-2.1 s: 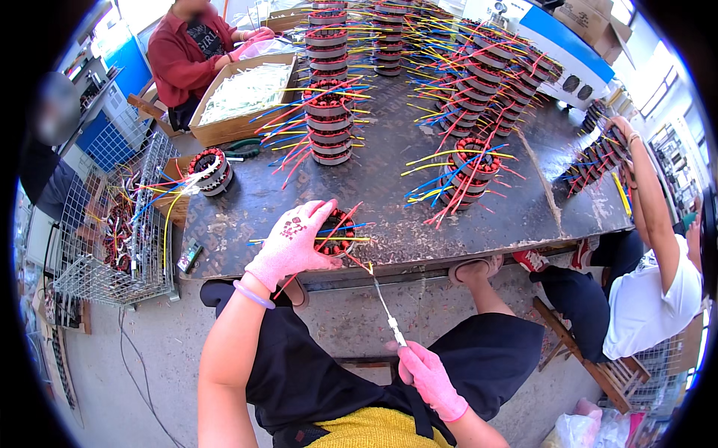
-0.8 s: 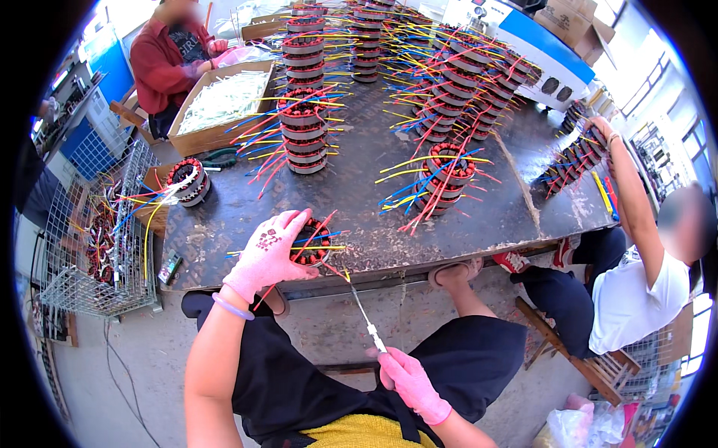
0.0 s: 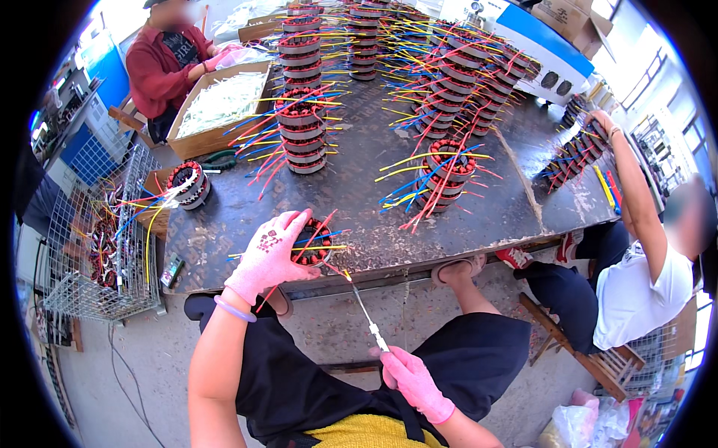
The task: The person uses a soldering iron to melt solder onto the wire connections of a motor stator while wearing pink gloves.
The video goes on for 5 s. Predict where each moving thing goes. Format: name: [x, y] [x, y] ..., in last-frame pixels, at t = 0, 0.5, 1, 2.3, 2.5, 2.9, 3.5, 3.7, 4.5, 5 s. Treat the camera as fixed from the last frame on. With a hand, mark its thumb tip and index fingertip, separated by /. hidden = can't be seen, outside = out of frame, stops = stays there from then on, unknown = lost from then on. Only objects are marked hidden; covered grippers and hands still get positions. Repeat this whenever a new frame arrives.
single motor stator with colored wires: [309, 243] [309, 242] hidden [287, 241] [284, 242] [282, 246] [307, 250] stops
slim soldering torch: [377, 333] [378, 333] hidden [408, 322] [406, 321] [403, 321] [382, 339] [378, 338] stops

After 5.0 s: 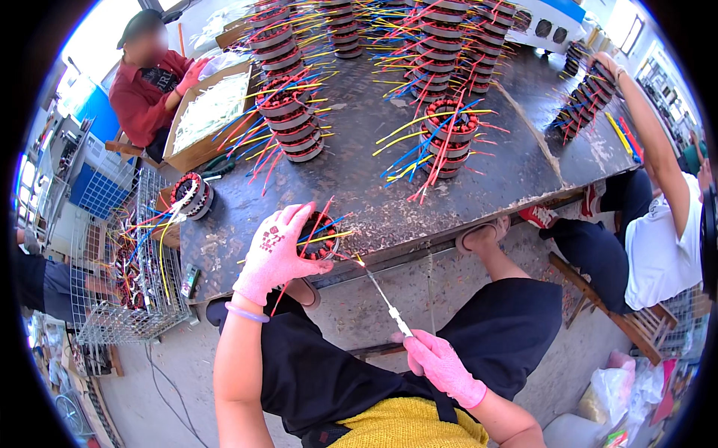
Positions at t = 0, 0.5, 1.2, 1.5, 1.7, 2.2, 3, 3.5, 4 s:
single motor stator with colored wires: [315, 237] [315, 237] [315, 237] [315, 238] [315, 238] [316, 238] [281, 248] stops
slim soldering torch: [397, 318] [398, 318] [397, 317] [397, 317] [397, 317] [400, 317] [426, 300] stops
right hand: [408, 341]/[393, 342] [408, 340]/[393, 341] [407, 340]/[394, 343] [407, 340]/[393, 343] [407, 340]/[392, 341] [409, 340]/[395, 340] [437, 319]/[438, 346] stops

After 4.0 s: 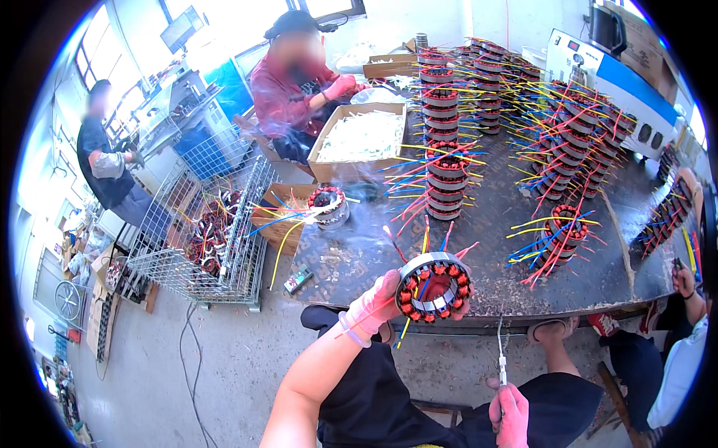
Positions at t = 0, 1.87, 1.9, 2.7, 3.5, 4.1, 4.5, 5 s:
slim soldering torch: [503, 366] [478, 371] [478, 370] [478, 374] [473, 373] stops
left hand: [385, 273]/[467, 274] [430, 318]/[439, 266] stops
right hand: [506, 384]/[498, 409] [477, 390]/[464, 385] [478, 389]/[465, 385] [480, 395]/[466, 391] [475, 395]/[461, 390] stops

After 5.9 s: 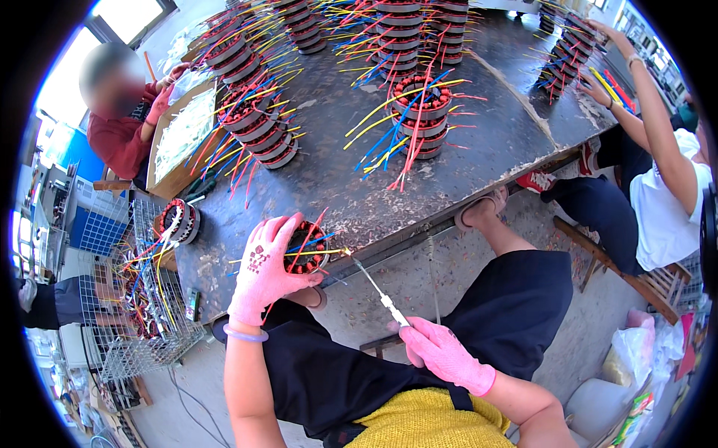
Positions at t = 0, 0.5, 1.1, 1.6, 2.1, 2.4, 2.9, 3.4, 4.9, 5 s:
single motor stator with colored wires: [304, 248] [304, 248] [303, 248] [303, 248] [303, 248] [303, 248] [303, 246] [303, 245] [286, 244] [278, 239]
slim soldering torch: [392, 307] [391, 306] [391, 306] [392, 306] [390, 305] [392, 304] [401, 306] [406, 305] [424, 302] [438, 305]

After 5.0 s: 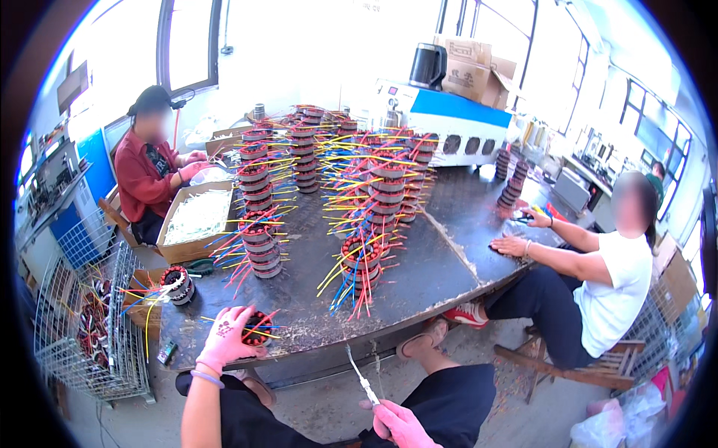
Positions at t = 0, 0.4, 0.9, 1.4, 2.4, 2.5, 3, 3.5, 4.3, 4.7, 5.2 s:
single motor stator with colored wires: [255, 328] [252, 327] [252, 327] [252, 327] [252, 327] [252, 327] [252, 327] [252, 327] [266, 334] [277, 335] [276, 336]
slim soldering torch: [369, 390] [415, 372] [439, 365] [444, 367] [440, 368] [439, 368] [444, 365] [439, 366] [356, 393] [345, 396] [342, 392]
short stack of wired stators: [362, 259] [362, 259] [362, 259] [364, 266] [352, 287] [354, 288] [393, 278] [399, 272] stops
left hand: [264, 353]/[254, 308] [368, 379]/[356, 342] [386, 307]/[340, 297] [378, 283]/[356, 270] [362, 317]/[346, 295] [360, 319]/[348, 296] [400, 305]/[388, 285] [383, 358]/[364, 323] [272, 357]/[272, 313] [279, 358]/[278, 310] [277, 360]/[277, 312]
right hand: [377, 406]/[366, 410] [420, 394]/[403, 391] [445, 386]/[427, 382] [451, 381]/[432, 381] [446, 388]/[427, 384] [444, 387]/[425, 384] [450, 383]/[431, 381] [445, 385]/[427, 384] [366, 410]/[355, 411] [353, 412]/[343, 413] [351, 407]/[341, 409]

